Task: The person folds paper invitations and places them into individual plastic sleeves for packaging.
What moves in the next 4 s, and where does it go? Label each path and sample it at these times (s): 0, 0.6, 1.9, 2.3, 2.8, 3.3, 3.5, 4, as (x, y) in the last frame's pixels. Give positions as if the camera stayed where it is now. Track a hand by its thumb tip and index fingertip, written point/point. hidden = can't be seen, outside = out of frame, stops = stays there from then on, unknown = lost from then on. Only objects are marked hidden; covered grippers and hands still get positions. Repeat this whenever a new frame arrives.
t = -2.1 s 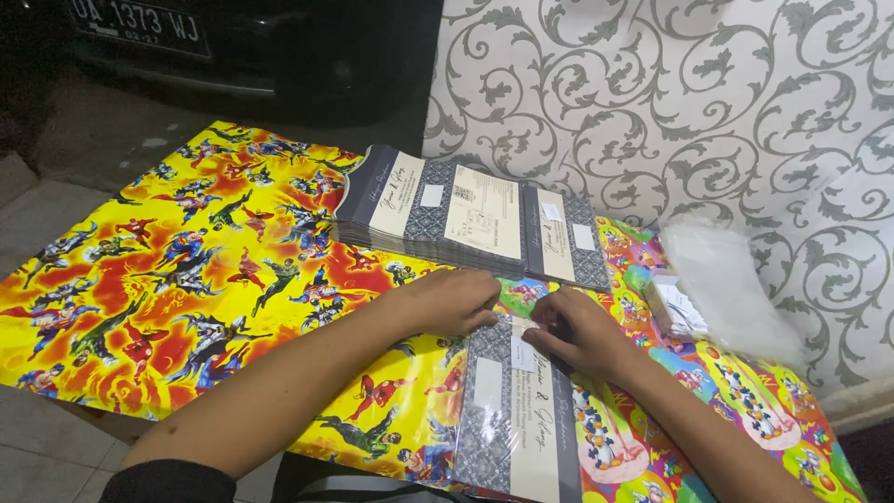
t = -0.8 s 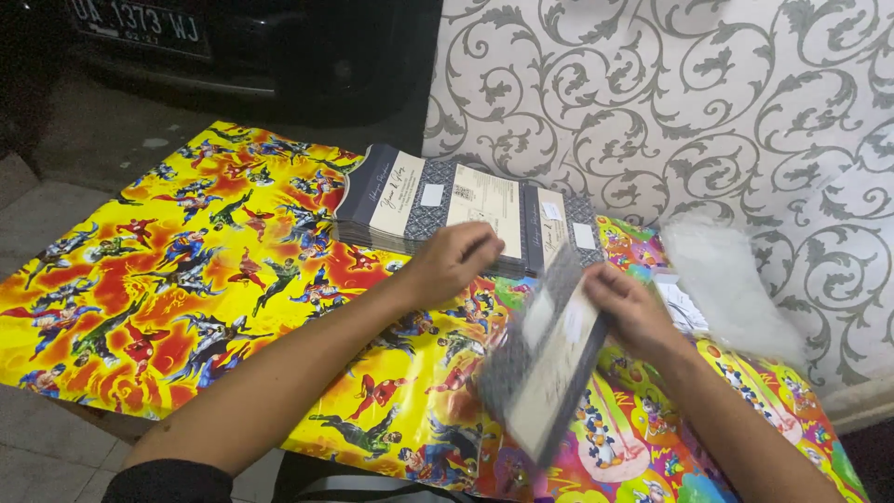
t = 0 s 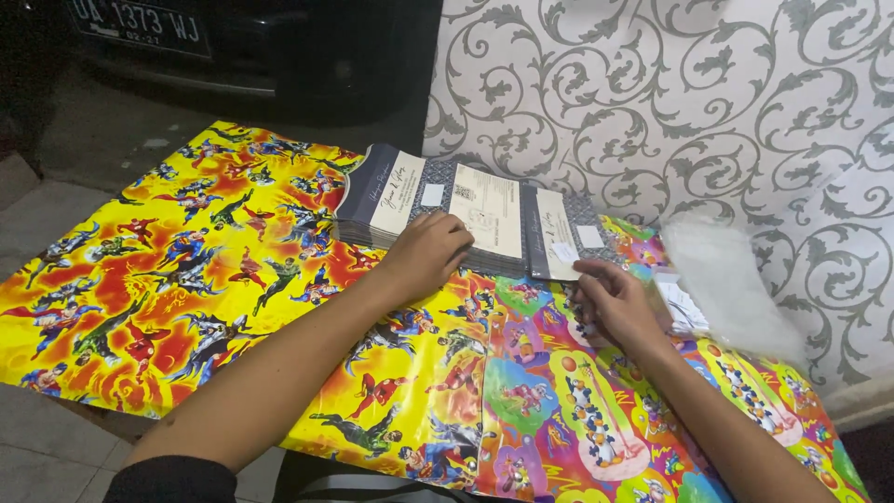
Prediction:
navy and cream foldable paper invitation: (450, 203) (456, 201) (552, 269) (521, 228) (534, 256) (508, 333) (516, 348) (520, 365)
left hand: (464, 254)/(470, 241) (464, 247)/(486, 233) (492, 224)/(482, 208) (442, 220)/(449, 201) (479, 239)/(471, 238) (469, 273)/(484, 267) (476, 292)/(491, 288) (499, 313)/(498, 302)
right hand: (583, 279)/(576, 264) (579, 286)/(566, 275) (586, 294)/(572, 277) (586, 294)/(571, 301) (588, 280)/(583, 290) (614, 267)/(612, 295) (565, 308)/(565, 297) (530, 331)/(513, 303)

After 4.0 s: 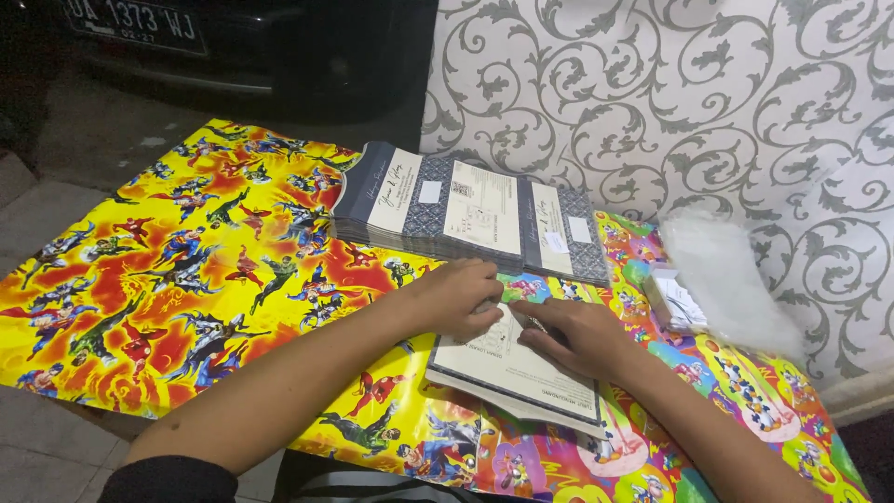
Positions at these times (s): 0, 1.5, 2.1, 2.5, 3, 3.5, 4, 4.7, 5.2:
navy and cream foldable paper invitation: (518, 363) (518, 362) (520, 360) (520, 362) (518, 362) (518, 363) (517, 364) (509, 350) (504, 348)
left hand: (497, 312)/(496, 300) (498, 319)/(485, 298) (498, 319)/(490, 295) (499, 315)/(497, 296) (515, 321)/(505, 294) (522, 339)/(497, 310) (513, 331)/(497, 304) (499, 323)/(489, 291) (494, 325)/(491, 296)
right hand: (528, 329)/(511, 302) (582, 318)/(600, 333) (546, 324)/(534, 307) (551, 322)/(549, 321) (559, 319)/(559, 317) (560, 323)/(574, 330) (562, 322)/(583, 328) (584, 292)/(585, 288) (636, 264)/(669, 208)

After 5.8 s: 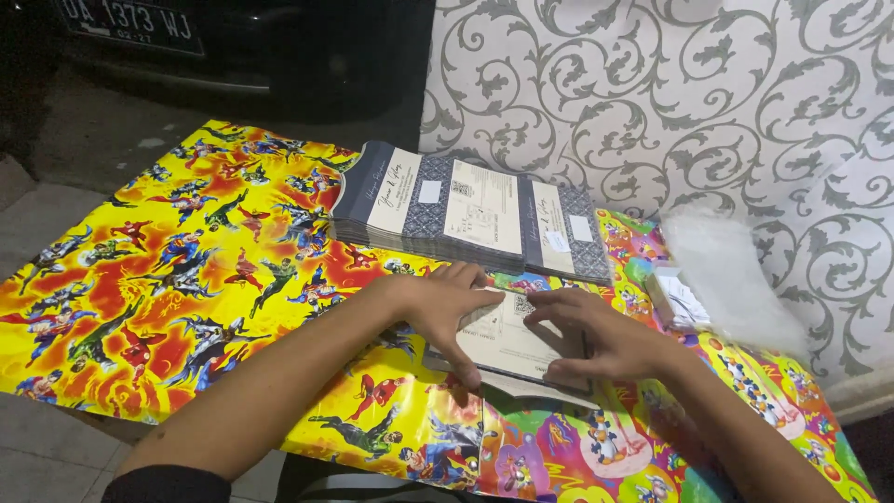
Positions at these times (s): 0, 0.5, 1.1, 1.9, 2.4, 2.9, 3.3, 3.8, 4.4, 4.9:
navy and cream foldable paper invitation: (507, 341) (506, 337) (510, 328) (504, 327) (515, 327) (520, 329) stops
left hand: (483, 386)/(503, 295) (478, 360)/(501, 303) (489, 363)/(500, 300) (482, 363)/(491, 296) (502, 359)/(501, 299) (510, 360)/(511, 297) (507, 364)/(515, 299) (513, 362)/(510, 298) (488, 369)/(513, 300) (482, 375)/(515, 303)
right hand: (546, 371)/(526, 317) (549, 372)/(529, 321) (529, 375)/(506, 359) (519, 379)/(507, 359) (527, 367)/(528, 364) (548, 365)/(563, 359) (565, 378)/(582, 358) (534, 381)/(550, 370) (582, 388)/(589, 361) (581, 395)/(576, 357)

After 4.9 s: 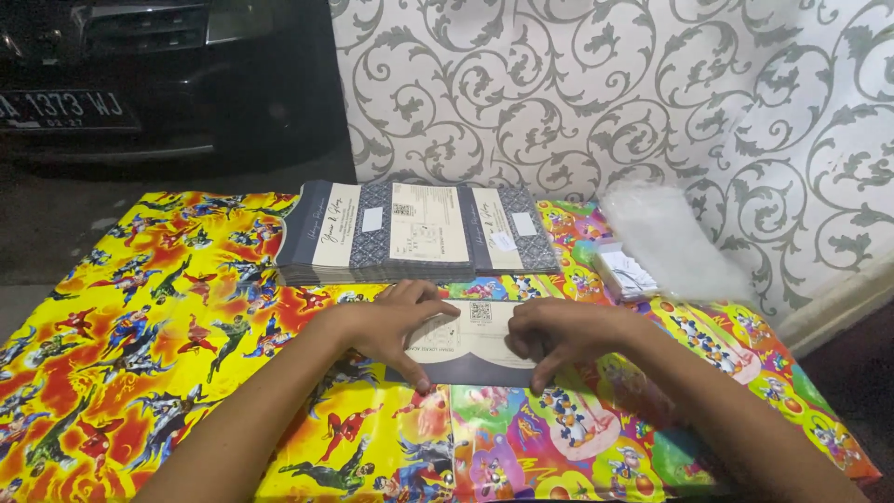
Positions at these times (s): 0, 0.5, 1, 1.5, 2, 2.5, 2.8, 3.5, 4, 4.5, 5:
right hand: (531, 389)/(525, 353) (532, 387)/(524, 351) (530, 387)/(526, 352) (530, 385)/(527, 351) (513, 377)/(521, 348) (514, 375)/(521, 347) (515, 374)/(523, 346) (516, 374)/(519, 347) (514, 376)/(516, 346) (515, 374)/(518, 347) (528, 379)/(522, 350)

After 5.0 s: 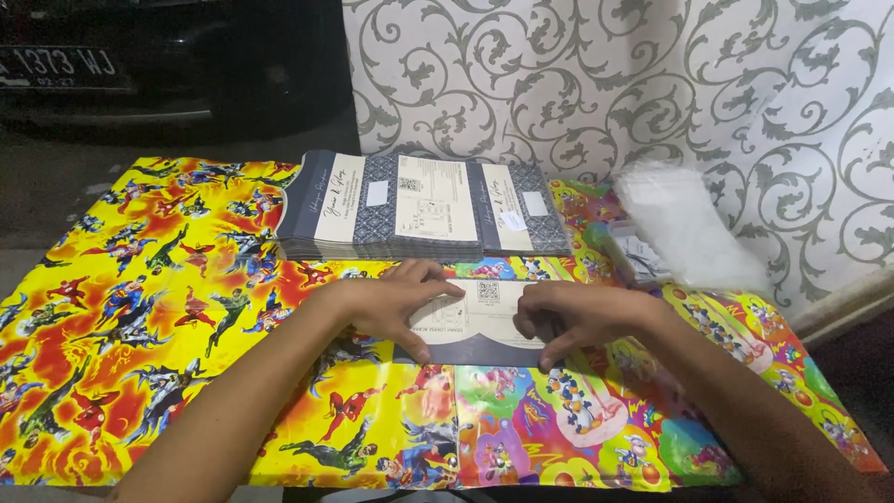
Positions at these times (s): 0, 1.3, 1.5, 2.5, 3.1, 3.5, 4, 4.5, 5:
left hand: (428, 365)/(458, 297) (471, 353)/(466, 293) (463, 359)/(463, 294) (482, 353)/(467, 297) (493, 351)/(468, 301) (466, 362)/(464, 294) (499, 356)/(470, 303) (465, 353)/(462, 293) (484, 350)/(469, 298)
right hand: (537, 364)/(531, 334) (545, 344)/(545, 322) (555, 345)/(553, 323) (528, 351)/(531, 335) (510, 353)/(512, 331) (534, 355)/(536, 335) (500, 357)/(500, 331) (544, 350)/(537, 332) (509, 350)/(518, 339)

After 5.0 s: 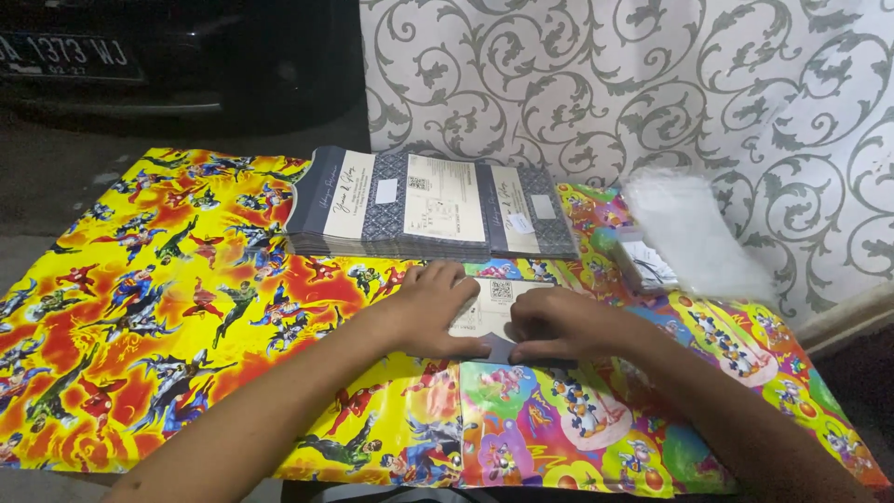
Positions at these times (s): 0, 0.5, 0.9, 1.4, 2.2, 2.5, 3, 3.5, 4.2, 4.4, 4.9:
left hand: (490, 350)/(475, 298) (482, 352)/(473, 294) (483, 352)/(473, 295) (497, 352)/(476, 301) (505, 342)/(477, 297) (485, 347)/(473, 293) (450, 360)/(470, 300) (450, 363)/(473, 299) (430, 364)/(462, 292) (432, 363)/(462, 290) (439, 360)/(464, 290)
right hand: (515, 350)/(523, 339) (541, 349)/(551, 334) (539, 348)/(555, 333) (515, 346)/(527, 337) (505, 345)/(520, 335) (518, 352)/(529, 338) (521, 349)/(513, 296) (522, 367)/(494, 288) (580, 389)/(530, 303) (583, 387)/(534, 299) (516, 388)/(480, 297)

